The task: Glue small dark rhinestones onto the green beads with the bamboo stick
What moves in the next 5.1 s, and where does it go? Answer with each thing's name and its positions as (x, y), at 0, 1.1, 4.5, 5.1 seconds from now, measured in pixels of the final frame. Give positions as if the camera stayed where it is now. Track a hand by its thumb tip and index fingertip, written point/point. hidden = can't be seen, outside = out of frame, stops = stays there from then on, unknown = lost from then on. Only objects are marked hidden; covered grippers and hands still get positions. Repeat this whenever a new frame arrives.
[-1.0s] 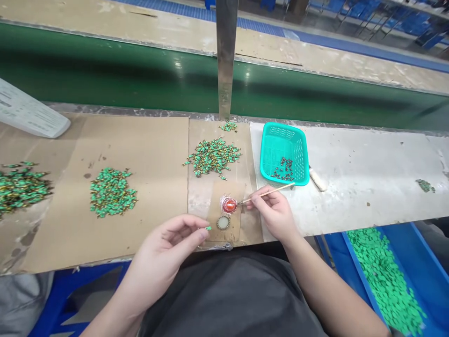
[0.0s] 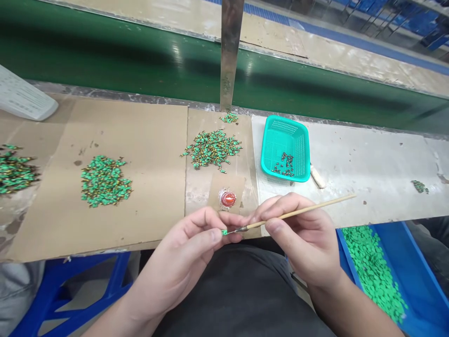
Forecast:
bamboo applicator stick: (291, 213) (305, 221) (313, 160) (301, 227)
small green bead: (224, 232) (225, 233) (220, 223) (238, 227)
left hand: (227, 225)/(225, 238) (231, 227)/(225, 241) (222, 216)/(212, 228) (239, 224)/(229, 236)
right hand: (261, 222)/(265, 223) (264, 229)/(265, 230) (287, 165)/(288, 165) (255, 227)/(260, 229)

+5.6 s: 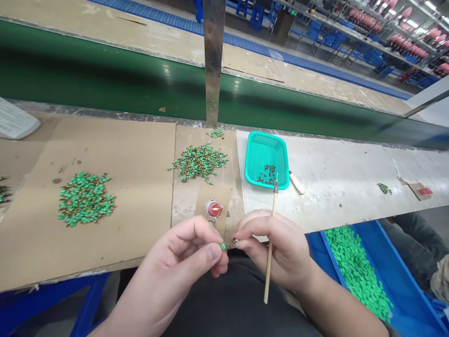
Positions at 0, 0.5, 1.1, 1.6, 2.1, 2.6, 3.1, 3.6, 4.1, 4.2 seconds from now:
bamboo applicator stick: (271, 241) (266, 249) (264, 246) (268, 250) (265, 256) (263, 256) (270, 255) (272, 253) (279, 234) (280, 232)
small green bead: (223, 246) (224, 249) (223, 247) (223, 251) (221, 254) (222, 254) (223, 259) (227, 256) (218, 213) hidden
small dark rhinestone: (234, 241) (227, 250) (224, 247) (227, 252) (228, 254) (228, 255) (228, 257) (232, 257) hidden hidden
left hand: (225, 241)/(214, 255) (224, 248)/(213, 255) (225, 244)/(215, 256) (222, 251)/(213, 260) (218, 253)/(208, 264) (219, 255)/(211, 264) (224, 258)/(215, 253) (217, 261)/(228, 264) (210, 213)/(210, 221) (203, 193)/(203, 199)
right hand: (233, 246)/(235, 246) (229, 258)/(224, 257) (231, 252)/(219, 264) (232, 254)/(225, 261) (233, 261)/(222, 272) (233, 256)/(223, 270) (228, 257)/(229, 265) (234, 253)/(233, 263) (244, 231)/(239, 231) (249, 225)/(243, 228)

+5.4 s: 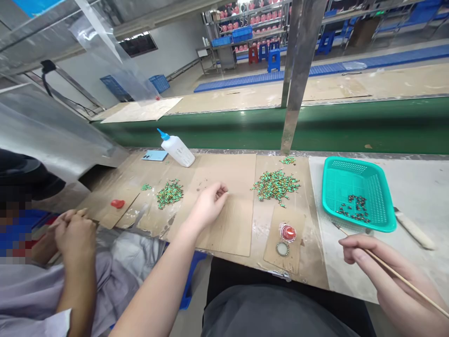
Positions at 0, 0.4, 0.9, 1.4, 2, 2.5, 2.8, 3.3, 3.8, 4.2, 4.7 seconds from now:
bamboo applicator stick: (393, 271) (375, 263) (346, 226) (332, 225) (335, 232) (361, 251) (363, 254) (366, 256) (370, 258) (379, 264) (374, 258)
small green bead: hidden (236, 202) (272, 237) (270, 236) (275, 234) (294, 255) (294, 255) (295, 256) stops
left hand: (232, 193)/(229, 187) (243, 202)/(241, 200) (277, 242)/(270, 241) (272, 236)/(266, 240) (283, 234)/(272, 246) (302, 251)/(291, 261) (304, 254)/(291, 262) (302, 252)/(292, 262) (300, 253)/(293, 263) stops
right hand: (351, 248)/(341, 252) (337, 237)/(329, 241) (328, 223)/(321, 228) (316, 223)/(313, 228) (323, 230)/(321, 232) (337, 252)/(341, 252) (333, 257)/(337, 254) (328, 260)/(333, 254) (331, 264)/(336, 255) (327, 269)/(330, 258) (329, 265)/(337, 255)

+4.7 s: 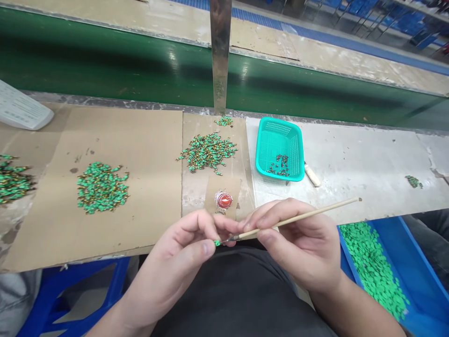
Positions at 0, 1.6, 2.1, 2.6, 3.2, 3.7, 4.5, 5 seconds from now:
bamboo applicator stick: (290, 220) (351, 159) (279, 159) (292, 156) (303, 221) (294, 237) (283, 241) (283, 241)
small green bead: (217, 243) (198, 224) hidden hidden (223, 235) (230, 245) (231, 244) (231, 241)
small dark rhinestone: hidden hidden hidden hidden (260, 226) (245, 241) (235, 245) (235, 244)
left hand: (222, 238)/(218, 248) (201, 219)/(192, 227) unknown
right hand: (253, 237)/(258, 231) (339, 141)/(313, 151) (265, 164)/(267, 159) (269, 161)/(275, 164) (249, 234)/(258, 231) (243, 243)/(245, 248) (241, 246)/(233, 256) (242, 246)/(232, 251)

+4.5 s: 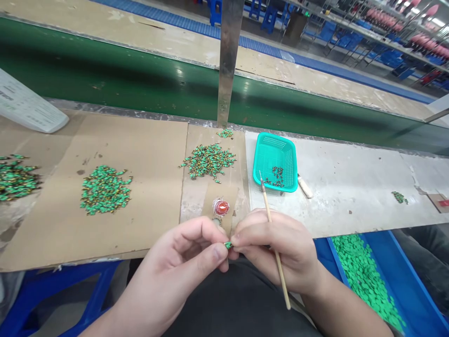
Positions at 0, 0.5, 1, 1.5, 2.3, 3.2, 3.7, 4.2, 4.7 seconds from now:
bamboo applicator stick: (274, 242) (274, 242) (276, 246) (269, 246) (265, 245) (272, 223) (296, 238) (290, 229) (278, 213)
left hand: (235, 242)/(229, 259) (233, 238)/(229, 256) (232, 243)/(225, 264) (229, 240)/(225, 262) (226, 239)/(220, 262) (212, 164)/(207, 160) (128, 170)/(122, 164) (136, 159)/(128, 164) (194, 206)/(186, 202)
right hand: (237, 246)/(230, 254) (238, 246)/(229, 249) (238, 247)/(232, 256) (238, 243)/(231, 259) (237, 244)/(229, 261) (249, 216)/(245, 223) (289, 226)/(261, 223) (279, 215)/(256, 221) (256, 205)/(249, 206)

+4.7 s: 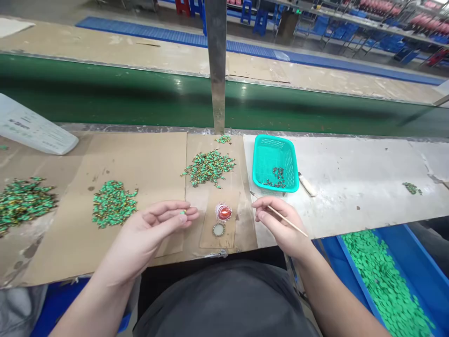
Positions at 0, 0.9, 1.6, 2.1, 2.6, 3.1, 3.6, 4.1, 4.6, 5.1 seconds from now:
bamboo applicator stick: (279, 214) (258, 197) (258, 200) (270, 216) (259, 197) (257, 197) (261, 202) (270, 219) (273, 223) (276, 227)
small green bead: (182, 213) (201, 219) (200, 220) (214, 239) (192, 220) (191, 226) (210, 230) (214, 248) (216, 250) (215, 259)
left hand: (196, 214)/(189, 209) (208, 226)/(198, 233) (207, 223)/(200, 232) (218, 238)/(210, 251) (191, 221)/(188, 240) (199, 232)/(190, 235) (216, 227)/(210, 241) (222, 245)/(212, 262) (224, 248)/(212, 266) (222, 255)/(219, 273)
right hand: (257, 208)/(250, 210) (245, 198)/(247, 203) (243, 205)/(246, 206) (254, 225)/(260, 223) (244, 200)/(248, 203) (242, 201)/(247, 203) (246, 206)/(252, 208) (245, 232)/(253, 229) (242, 238)/(249, 237) (243, 245)/(250, 242)

